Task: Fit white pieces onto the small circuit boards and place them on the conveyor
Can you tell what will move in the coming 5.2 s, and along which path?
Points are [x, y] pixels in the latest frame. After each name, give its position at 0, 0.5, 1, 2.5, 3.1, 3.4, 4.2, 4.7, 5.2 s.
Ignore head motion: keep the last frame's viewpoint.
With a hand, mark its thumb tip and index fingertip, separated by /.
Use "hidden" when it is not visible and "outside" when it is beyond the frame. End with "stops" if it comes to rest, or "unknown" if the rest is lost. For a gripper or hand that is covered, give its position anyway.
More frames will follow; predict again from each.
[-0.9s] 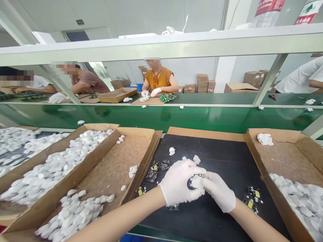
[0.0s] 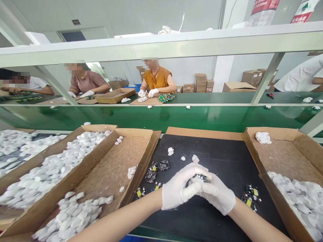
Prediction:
small black circuit board: [198, 179] [198, 180] [200, 178] [194, 181] [190, 180] [185, 183] hidden [211, 170] [202, 134]
white putty piece: [197, 181] [197, 187] [198, 180] [197, 181] [192, 182] [187, 185] hidden [210, 173] [201, 136]
left hand: [204, 183]/[210, 178] [202, 181]/[209, 178] [198, 173]/[206, 181] [200, 186]/[203, 172] [201, 185]/[204, 170] [205, 191]/[207, 172] [216, 157]/[223, 160] [183, 144]/[193, 141] [172, 150]/[175, 147]
right hand: [201, 185]/[192, 183] [202, 185]/[195, 183] [197, 183]/[191, 179] [190, 184]/[193, 187] [200, 174]/[193, 182] [201, 180]/[196, 188] [216, 166]/[207, 160] [207, 157]/[204, 153] [205, 133]/[206, 132]

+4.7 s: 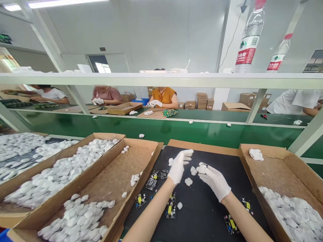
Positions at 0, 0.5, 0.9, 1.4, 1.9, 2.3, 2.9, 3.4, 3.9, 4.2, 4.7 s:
small black circuit board: [203, 167] [200, 147] [206, 142] [207, 142] [206, 142] [206, 142] [206, 142] [206, 142] [206, 142] hidden hidden
white putty piece: [202, 169] [199, 148] [205, 141] [207, 141] [205, 141] [205, 141] [205, 141] [205, 141] [205, 141] hidden hidden
white putty piece: [171, 162] [172, 158] [173, 155] [174, 156] [185, 159] [191, 165] [195, 168] [185, 161] [195, 171] [200, 171] [197, 169]
small white putty scrap: [182, 168] [182, 168] [182, 168] [182, 168] hidden hidden hidden hidden hidden [184, 167] [194, 169]
left hand: [183, 154]/[192, 153] [172, 161]/[175, 158] [173, 152]/[175, 151] [177, 152]/[178, 153] [185, 157]/[185, 156] [190, 162]/[192, 163] [194, 166]/[196, 165] [188, 162]/[188, 158] [195, 175]/[197, 164] [180, 172]/[186, 169] [195, 172]/[194, 170]
right hand: [203, 166]/[201, 164] [203, 147]/[204, 146] [211, 141]/[213, 140] [206, 148]/[209, 142] [191, 160]/[191, 153] [191, 167]/[189, 163] [198, 175]/[192, 163] [202, 167]/[201, 162] [196, 170]/[194, 168] [198, 168]/[200, 167] [201, 165]/[195, 169]

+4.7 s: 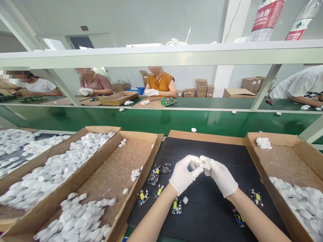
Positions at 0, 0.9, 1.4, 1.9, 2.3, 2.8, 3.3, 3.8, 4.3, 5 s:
small black circuit board with yellow component: [176, 190] [178, 189] [195, 160] [203, 162] [201, 165] [203, 170] stops
left hand: [201, 166]/[200, 164] [170, 192]/[178, 181] [188, 166]/[192, 157] [204, 169]/[201, 154] [205, 172]/[206, 158] [206, 176]/[207, 164] [208, 174]/[209, 164] [207, 173]/[210, 161] [208, 173]/[211, 162] [211, 181]/[208, 164]
right hand: [209, 160]/[201, 163] [206, 161]/[201, 159] [204, 168]/[204, 165] [206, 167]/[208, 163] [204, 167]/[207, 162] [204, 172]/[203, 167] [206, 168]/[202, 165] [204, 171]/[198, 165] [205, 168]/[201, 170] [202, 174]/[197, 171]

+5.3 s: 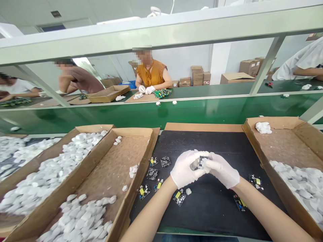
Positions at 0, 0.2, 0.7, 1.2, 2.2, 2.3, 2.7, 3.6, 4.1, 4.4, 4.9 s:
right hand: [200, 163]/[196, 164] [199, 167]/[200, 167] [204, 163]/[198, 165] [201, 160]/[196, 164] [206, 156]/[203, 163] [205, 159]/[201, 163] [205, 163]/[202, 165] [199, 164]/[195, 166] [200, 160]/[193, 168] [197, 163]/[198, 168] [200, 160]/[200, 171]

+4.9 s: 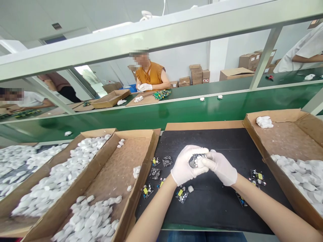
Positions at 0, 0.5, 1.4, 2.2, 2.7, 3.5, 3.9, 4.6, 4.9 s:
left hand: [208, 168]/[206, 152] [209, 170]/[207, 152] [207, 167]/[207, 153] [205, 164]/[209, 153] [207, 167]/[206, 155] [207, 162]/[205, 151] [203, 161]/[205, 149] [210, 168]/[209, 154] [202, 164]/[205, 156]
right hand: [199, 157]/[200, 168] [198, 162]/[202, 169] [196, 160]/[205, 170] [198, 158]/[203, 169] [201, 151]/[197, 166] [198, 156]/[197, 162] [196, 158]/[196, 164] [197, 159]/[199, 166] [204, 150]/[200, 170]

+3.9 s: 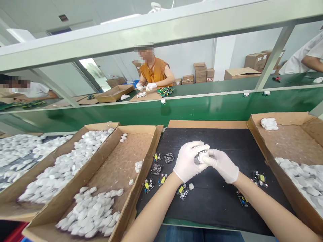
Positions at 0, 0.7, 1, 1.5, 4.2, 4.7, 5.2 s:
small black circuit board with yellow component: [202, 157] [204, 159] [199, 157] [200, 159] [197, 160] [207, 130] [213, 125]
white putty piece: [203, 158] [205, 160] [199, 157] [203, 160] [198, 161] [205, 129] [212, 124]
left hand: [205, 159]/[208, 148] [212, 167]/[212, 153] [206, 163]/[208, 155] [210, 167]/[211, 154] [213, 169]/[202, 161] [191, 145]/[189, 140] [188, 149]/[187, 147]
right hand: [199, 157]/[199, 163] [200, 158]/[201, 164] [208, 148]/[202, 169] [206, 151]/[203, 157] [203, 154]/[196, 163] [205, 126]/[206, 131] unknown

